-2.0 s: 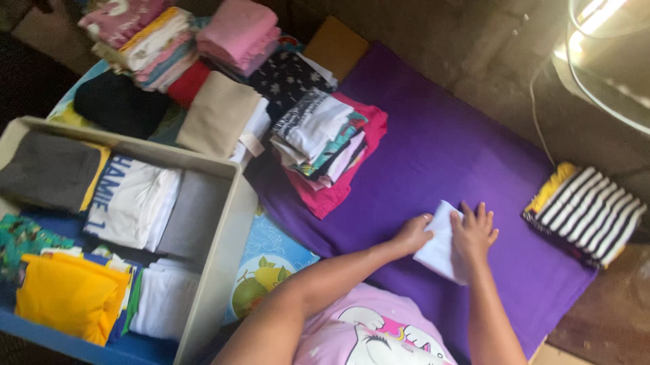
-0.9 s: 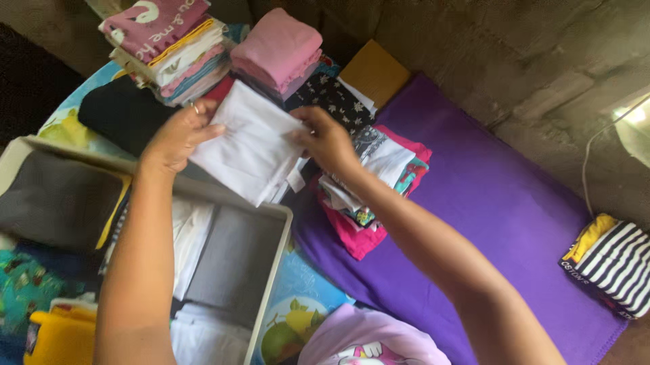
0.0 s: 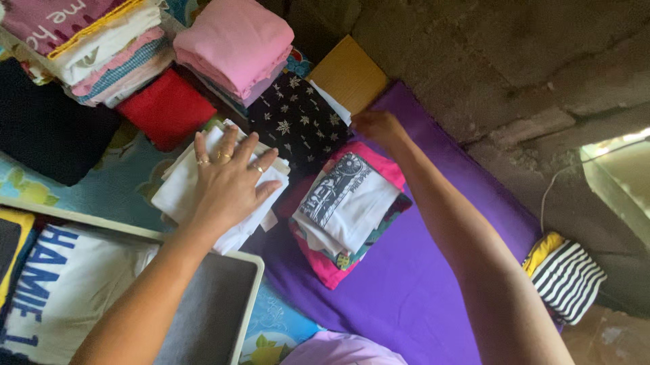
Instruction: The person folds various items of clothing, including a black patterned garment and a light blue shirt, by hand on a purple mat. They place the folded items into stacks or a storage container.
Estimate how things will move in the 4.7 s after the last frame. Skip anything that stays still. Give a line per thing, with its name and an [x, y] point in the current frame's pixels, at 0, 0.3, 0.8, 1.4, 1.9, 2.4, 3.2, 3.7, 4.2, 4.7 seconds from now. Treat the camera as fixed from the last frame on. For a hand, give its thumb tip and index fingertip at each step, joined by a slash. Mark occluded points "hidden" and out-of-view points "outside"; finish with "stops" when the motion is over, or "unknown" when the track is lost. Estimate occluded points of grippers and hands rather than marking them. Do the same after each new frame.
folded pale blue-white shirt: [211, 182] [227, 179] stops
black leaf-patterned shirt: [298, 119] [301, 120] [338, 97] [496, 291] [544, 341] [496, 309] outside [493, 352] outside [503, 358]
left hand: [278, 184]/[274, 153] [283, 184]/[277, 153] [283, 184]/[278, 154] [288, 162]/[289, 127] [459, 279]/[473, 258] [423, 261]/[414, 254] [422, 294]/[412, 271] [439, 316]/[440, 302] [397, 260]/[405, 253] [424, 303]/[434, 278]
right hand: [358, 125]/[355, 121] [336, 141]/[346, 127] [363, 77]/[359, 73] [506, 296]/[517, 295] [449, 312]/[471, 294] [493, 291]/[479, 283] [486, 353]/[506, 364] [453, 324]/[480, 324] outside [442, 335]/[469, 324]

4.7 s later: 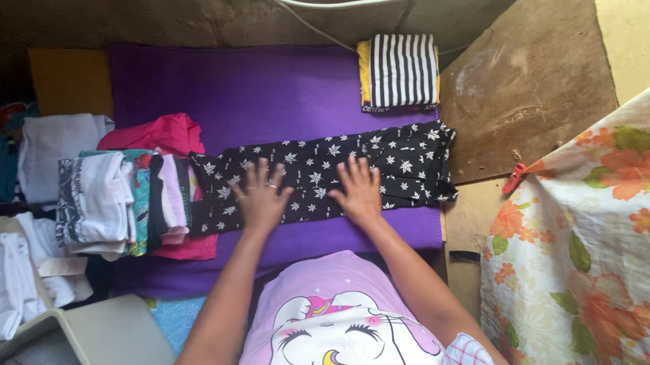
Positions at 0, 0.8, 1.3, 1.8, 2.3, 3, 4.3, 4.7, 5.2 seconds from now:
black leaf-patterned shirt: [323, 176] [320, 179] [308, 184] [294, 175] [314, 176] [311, 149] stops
left hand: [289, 188]/[279, 164] [260, 204]/[247, 177] [202, 173]/[206, 169] [181, 133]/[190, 128] [207, 181]/[217, 179] [283, 193]/[275, 169] [244, 159]/[228, 138] [255, 194]/[246, 180] [243, 236]/[249, 228]
right hand: [330, 192]/[341, 163] [392, 185]/[402, 153] [385, 169]/[389, 163] [386, 159]/[383, 152] [424, 151]/[413, 153] [334, 181]/[343, 157] [366, 138]/[385, 118] [371, 172]/[370, 153] [403, 188]/[400, 178]

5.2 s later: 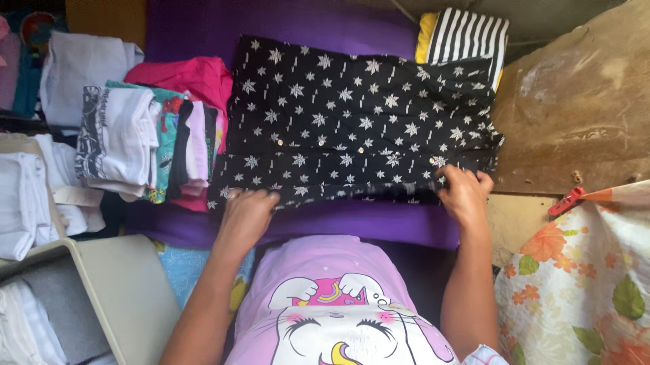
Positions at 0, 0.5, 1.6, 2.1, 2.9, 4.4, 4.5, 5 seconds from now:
black leaf-patterned shirt: [357, 128] [345, 150] [362, 154] [361, 156] [351, 158] [357, 157] [356, 158] [350, 160]
left hand: [269, 210]/[276, 203] [259, 232]/[258, 224] [257, 159]/[256, 155] [255, 155]/[257, 145] [251, 173]/[245, 157] [258, 162]/[262, 158] [257, 164]/[261, 158] [290, 144]/[290, 125]
right hand: [439, 193]/[439, 182] [411, 236]/[411, 225] [430, 171]/[435, 165] [366, 167]/[366, 163] [396, 156]/[399, 146] [386, 167]/[379, 160] [389, 170]/[382, 161] [425, 166]/[436, 156]

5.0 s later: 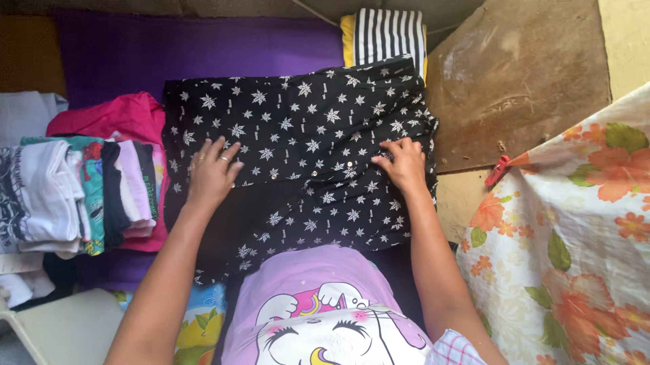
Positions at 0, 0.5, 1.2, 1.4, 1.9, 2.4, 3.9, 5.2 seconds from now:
black leaf-patterned shirt: [302, 167] [305, 162] [305, 152] [304, 153] [300, 154] [313, 157] [316, 162] [295, 146]
left hand: [238, 163]/[234, 144] [202, 91]/[201, 80] [240, 104]/[229, 73] [271, 143]/[258, 115] [229, 197]/[212, 174] [240, 209]/[240, 200] [236, 248]/[224, 230] [190, 191]/[173, 185]
right hand: [376, 159]/[385, 148] [398, 100]/[408, 83] [366, 84]/[379, 62] [284, 136]/[291, 100] [319, 129]/[320, 109] [330, 164]/[333, 160] [409, 226]/[417, 216] [427, 151]/[413, 153]

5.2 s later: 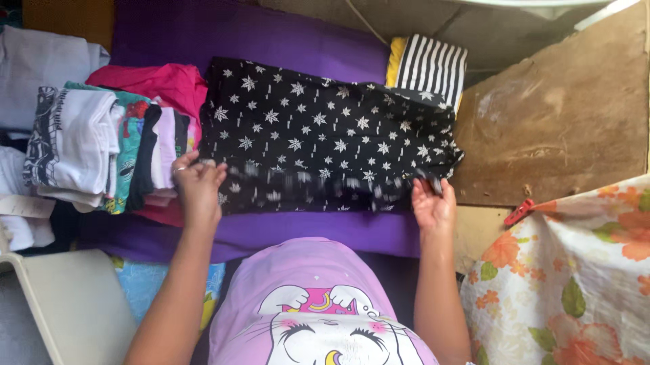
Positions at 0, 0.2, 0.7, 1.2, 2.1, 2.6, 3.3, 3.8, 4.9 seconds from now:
left hand: [213, 162]/[196, 152] [234, 168]/[213, 142] [274, 191]/[267, 163] [248, 151]/[246, 135] [263, 169]/[250, 142] [264, 171]/[250, 142] [266, 167]/[253, 137] [264, 167]/[250, 138] [352, 155]/[352, 154]
right hand: [447, 179]/[433, 177] [433, 173]/[429, 168] [337, 216]/[348, 189] [351, 210]/[365, 188] [418, 152]/[434, 151] [394, 189]/[412, 194] [417, 176]/[437, 163] [379, 166]/[378, 157] [410, 145]/[418, 130]

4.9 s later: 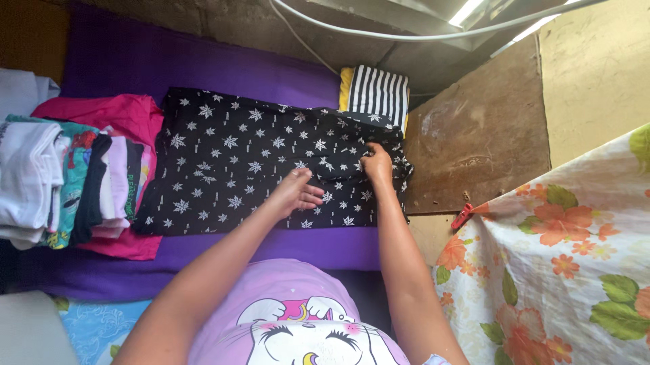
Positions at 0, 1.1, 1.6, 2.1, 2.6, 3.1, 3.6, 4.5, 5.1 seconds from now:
black leaf-patterned shirt: [276, 165] [287, 165] [293, 172] [298, 174] [302, 183] [299, 178] [294, 180] [296, 176] [289, 178]
left hand: [307, 172]/[308, 171] [249, 184]/[250, 176] [206, 170]/[198, 151] [202, 104]/[207, 88] [183, 186]/[183, 180] [239, 179]/[238, 161] [217, 164]/[201, 136] [329, 169]/[323, 170] [325, 173]/[316, 168]
right hand: [362, 158]/[368, 144] [359, 182]/[360, 167] [366, 160]/[392, 145] [392, 132]/[388, 123] [385, 192]/[380, 185] [365, 187]/[366, 176] [362, 176]/[376, 163] [377, 177]/[378, 174] [366, 174]/[369, 169]

